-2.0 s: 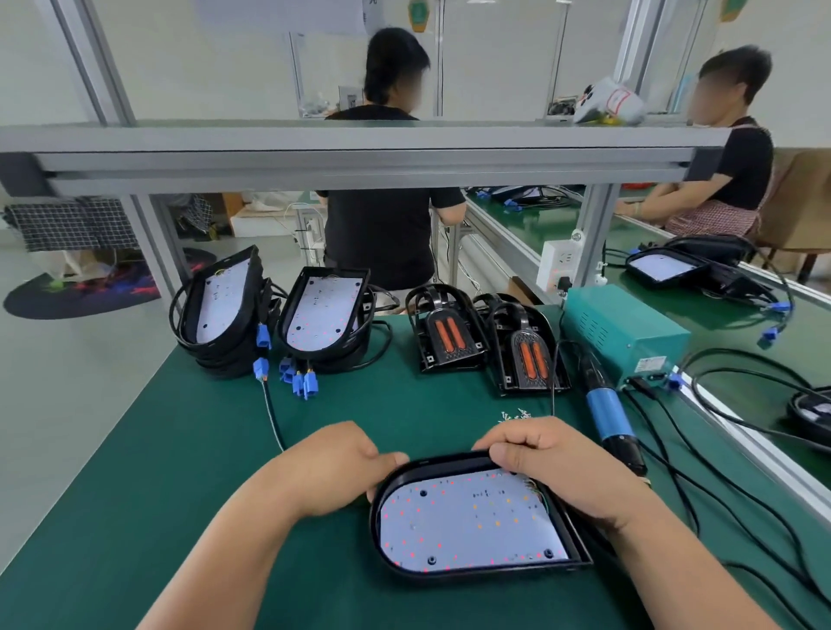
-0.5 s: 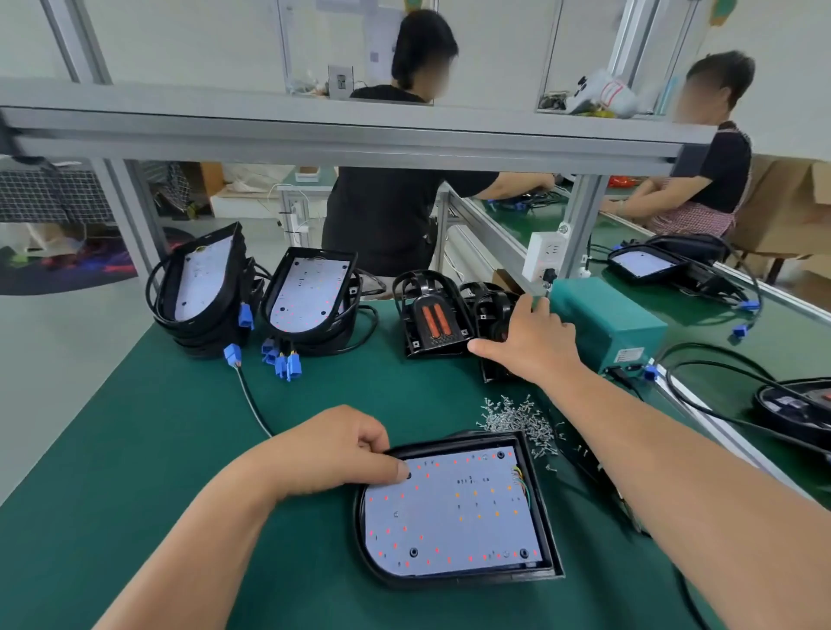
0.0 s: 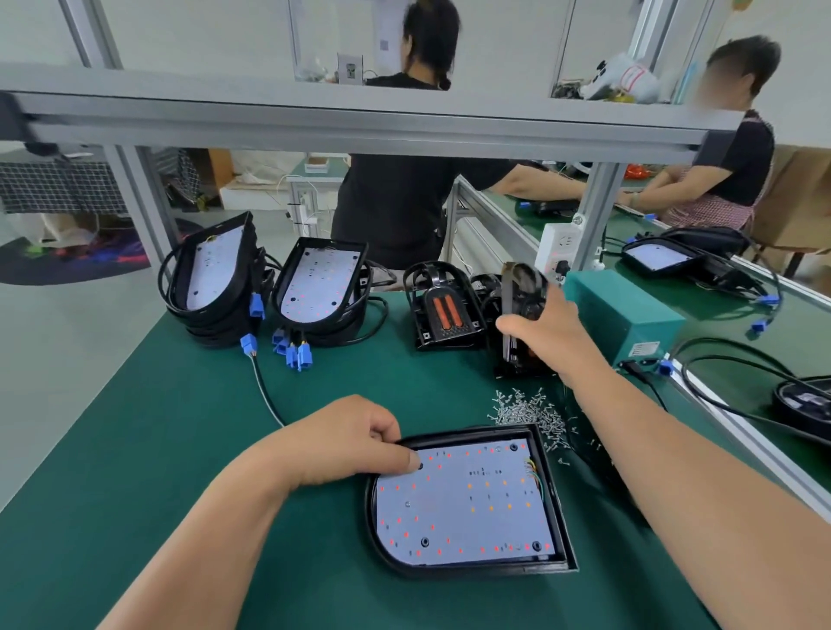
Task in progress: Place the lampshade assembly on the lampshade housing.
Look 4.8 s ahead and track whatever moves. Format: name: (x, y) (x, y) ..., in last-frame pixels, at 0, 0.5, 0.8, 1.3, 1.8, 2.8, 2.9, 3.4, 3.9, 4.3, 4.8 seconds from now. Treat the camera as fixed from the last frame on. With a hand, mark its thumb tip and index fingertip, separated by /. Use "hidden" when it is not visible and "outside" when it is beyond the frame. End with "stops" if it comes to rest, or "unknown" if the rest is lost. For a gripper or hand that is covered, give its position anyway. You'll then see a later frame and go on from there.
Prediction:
black lamp housing with white LED board: (465, 503) (467, 499) (470, 504) (453, 535) (455, 523) (456, 502) stops
black lampshade frame with two orange lenses: (522, 316) (534, 340) (492, 418) (458, 490) (461, 497) (458, 505) (459, 503) (469, 491) (456, 492) stops
black lamp cable with blue connector: (264, 392) (264, 392) (264, 392) (264, 392) (264, 392) (264, 392) (264, 392) (272, 425) (269, 424) (401, 415) (344, 373)
left hand: (418, 464)/(368, 456) (425, 438)/(362, 446) (415, 439)/(372, 457) (412, 448)/(377, 466) (404, 443)/(378, 452) (407, 406)/(388, 443) (382, 387)/(377, 419) (251, 400)/(231, 409) (272, 356)/(271, 354) (378, 408)/(388, 408) (370, 387)/(351, 409)
right hand: (497, 321)/(530, 290) (524, 384)/(514, 286) (494, 486)/(465, 368) (475, 557)/(430, 442) (478, 569)/(430, 453) (477, 581)/(435, 468) (477, 582)/(439, 463) (497, 595)/(462, 422) (478, 570)/(452, 427) (493, 520)/(466, 410) (572, 412)/(610, 413)

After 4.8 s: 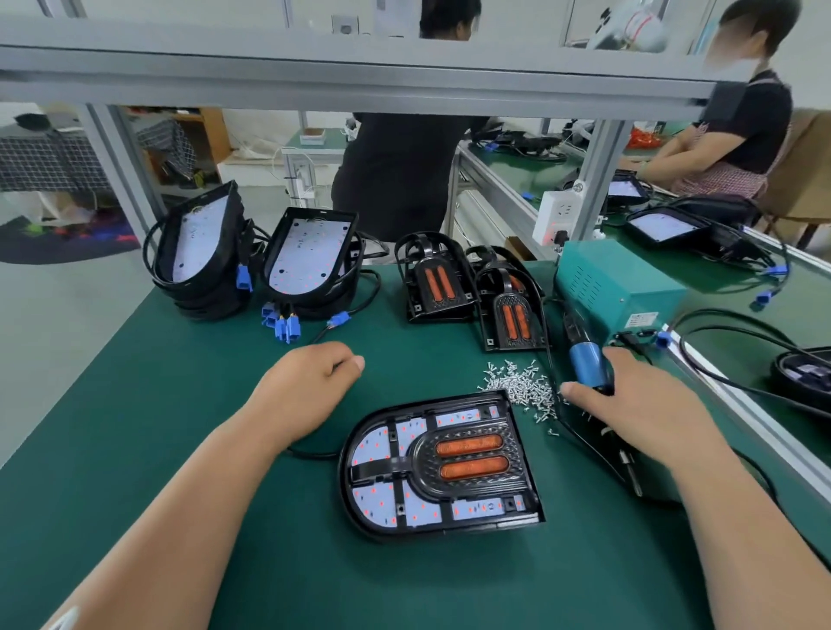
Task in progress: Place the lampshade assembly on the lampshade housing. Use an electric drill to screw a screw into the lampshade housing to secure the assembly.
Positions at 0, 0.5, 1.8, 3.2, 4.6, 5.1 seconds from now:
blue and black electric screwdriver: (588, 365) (618, 348) (548, 291) (469, 295) (499, 294) (554, 295)
black lamp cable with blue connector: (318, 340) (302, 349) stops
left hand: (357, 359)/(339, 381) (369, 369)/(387, 359) (413, 360)/(427, 375) (469, 320)/(452, 313) (413, 327)/(416, 337) (414, 350)/(413, 366)
right hand: (563, 383)/(603, 384) (611, 356)/(610, 371) (552, 261)/(542, 266) (479, 268)/(438, 271) (516, 258)/(481, 265) (548, 263)/(551, 268)

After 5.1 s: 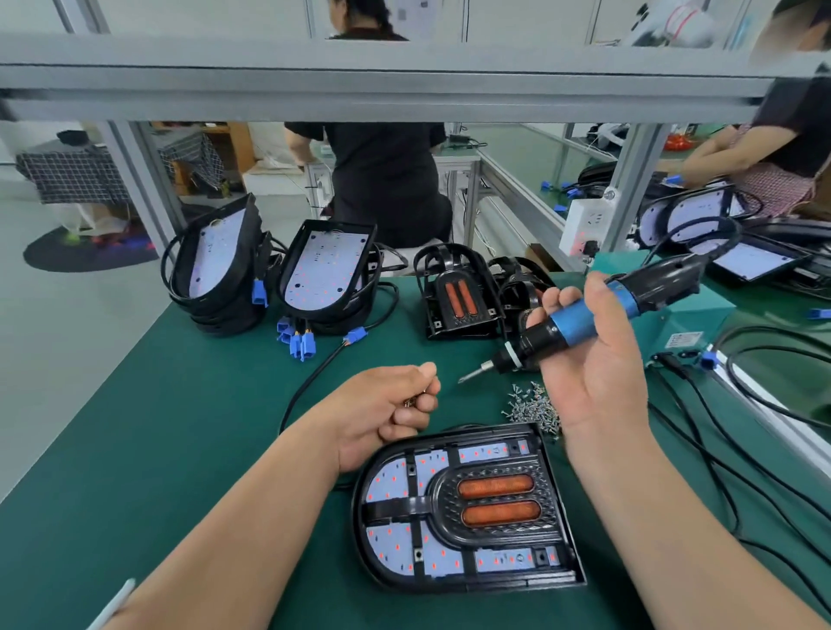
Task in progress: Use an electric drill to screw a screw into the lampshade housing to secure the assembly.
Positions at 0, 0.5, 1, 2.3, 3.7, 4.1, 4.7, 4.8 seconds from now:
blue and black electric screwdriver: (588, 316) (594, 328) (598, 324) (581, 331) (630, 320) (623, 320) (605, 323) (600, 323)
small silver screw: hidden hidden hidden (452, 398) (514, 439) (513, 440) (510, 445) (511, 446)
left hand: (433, 372)/(432, 390) (432, 396)/(447, 396) (441, 381)/(438, 393) (442, 406)/(451, 398) (473, 438)/(455, 451) (470, 438)/(446, 452) (474, 440)/(459, 455) (475, 440)/(458, 455)
right hand: (582, 281)/(585, 287) (584, 291)/(592, 291) (590, 282)/(593, 288) (583, 287)/(568, 300) (623, 273)/(610, 277) (615, 271)/(600, 273) (587, 282)/(572, 274) (582, 282)/(564, 273)

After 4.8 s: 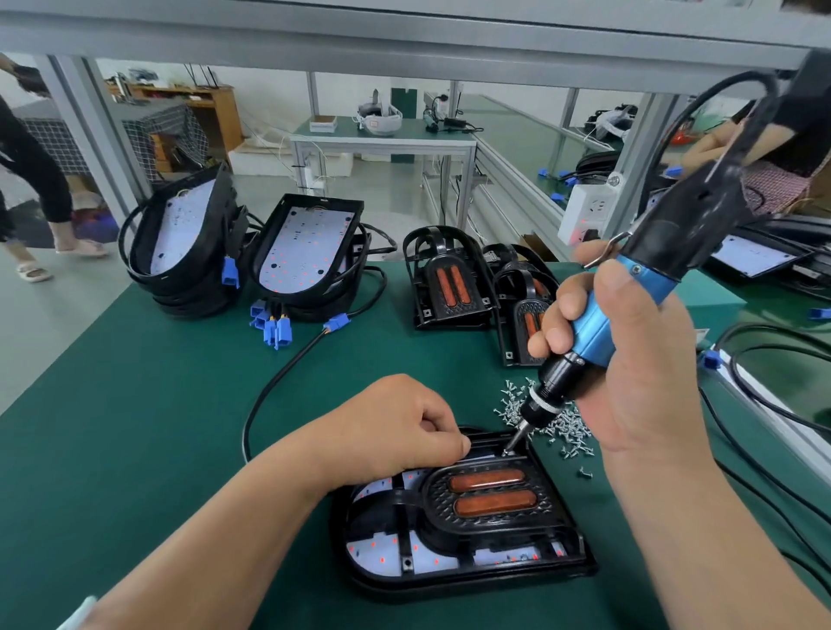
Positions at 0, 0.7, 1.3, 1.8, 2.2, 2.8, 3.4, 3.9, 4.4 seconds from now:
blue and black electric screwdriver: (614, 316) (576, 307) (639, 317) (605, 325) (602, 321) (600, 321) (596, 321) (582, 320) (585, 322)
left hand: (465, 442)/(445, 458) (465, 441)/(442, 457) (450, 395)/(456, 412) (423, 373)/(430, 386) (429, 395)/(447, 392) (438, 407)/(453, 397) (440, 411)/(447, 402) (443, 414)/(449, 404) (440, 407)/(448, 402)
right hand: (596, 266)/(574, 257) (535, 283)/(545, 284) (633, 270)/(622, 268) (607, 274)/(597, 284) (609, 272)/(598, 284) (605, 271)/(594, 284) (596, 272)/(587, 286) (601, 268)/(573, 285) (602, 272)/(576, 289)

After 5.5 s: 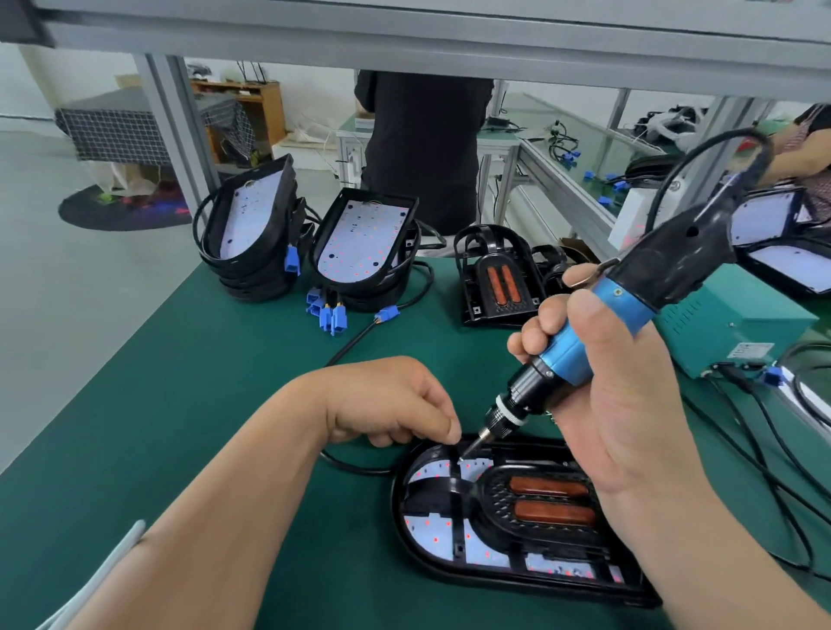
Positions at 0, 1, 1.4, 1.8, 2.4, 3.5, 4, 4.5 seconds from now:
blue and black electric screwdriver: (588, 335) (563, 347) (626, 325) (651, 327) (664, 326) (653, 328) stops
left hand: (447, 440)/(450, 445) (451, 439)/(450, 443) (453, 410)/(457, 422) (461, 374)/(475, 380) (477, 378)/(499, 387) (481, 399)/(493, 390) stops
right hand: (564, 301)/(567, 286) (518, 333)/(528, 304) (621, 279)/(612, 264) (654, 281)/(650, 281) (674, 278)/(667, 282) (658, 279)/(653, 282) (649, 282)/(642, 288) (655, 280)/(645, 291)

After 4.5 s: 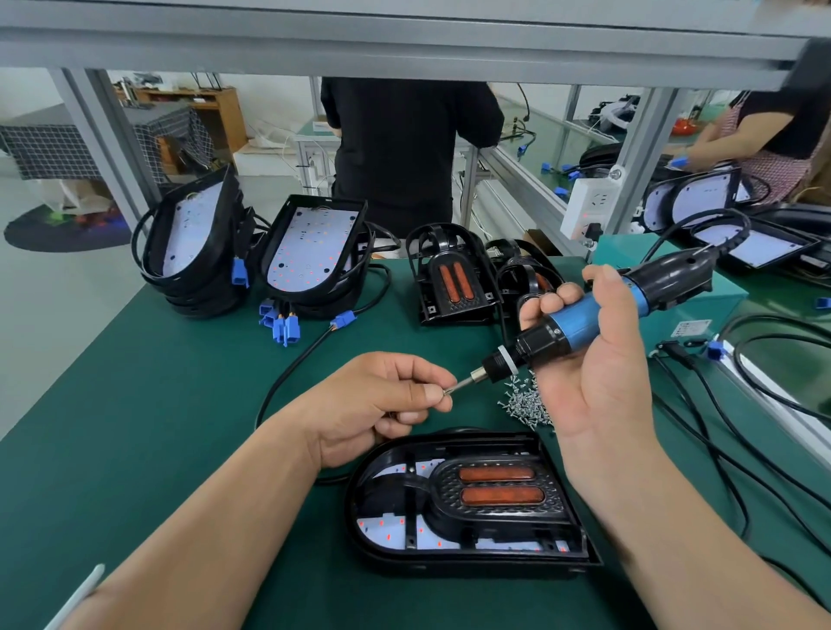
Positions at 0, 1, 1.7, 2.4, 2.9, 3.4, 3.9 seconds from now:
black lamp housing with white LED board: (469, 503) (469, 503) (469, 503) (469, 517) stops
blue and black electric screwdriver: (587, 318) (583, 319) (594, 319) (550, 339) (521, 353) (503, 365) (504, 371)
small silver screw: (444, 394) (447, 396) (444, 402) (418, 516) (401, 528) (389, 540) hidden
left hand: (436, 401)/(448, 391) (435, 404)/(446, 393) (433, 399)/(444, 406) (453, 438)/(439, 443) (448, 439)/(439, 444) (444, 432)/(430, 451) (451, 437)/(418, 442)
right hand: (587, 269)/(581, 280) (589, 270)/(577, 283) (596, 269)/(584, 280) (531, 292)/(512, 285) (501, 310)/(485, 299) (473, 338)/(459, 310) (473, 357)/(458, 329)

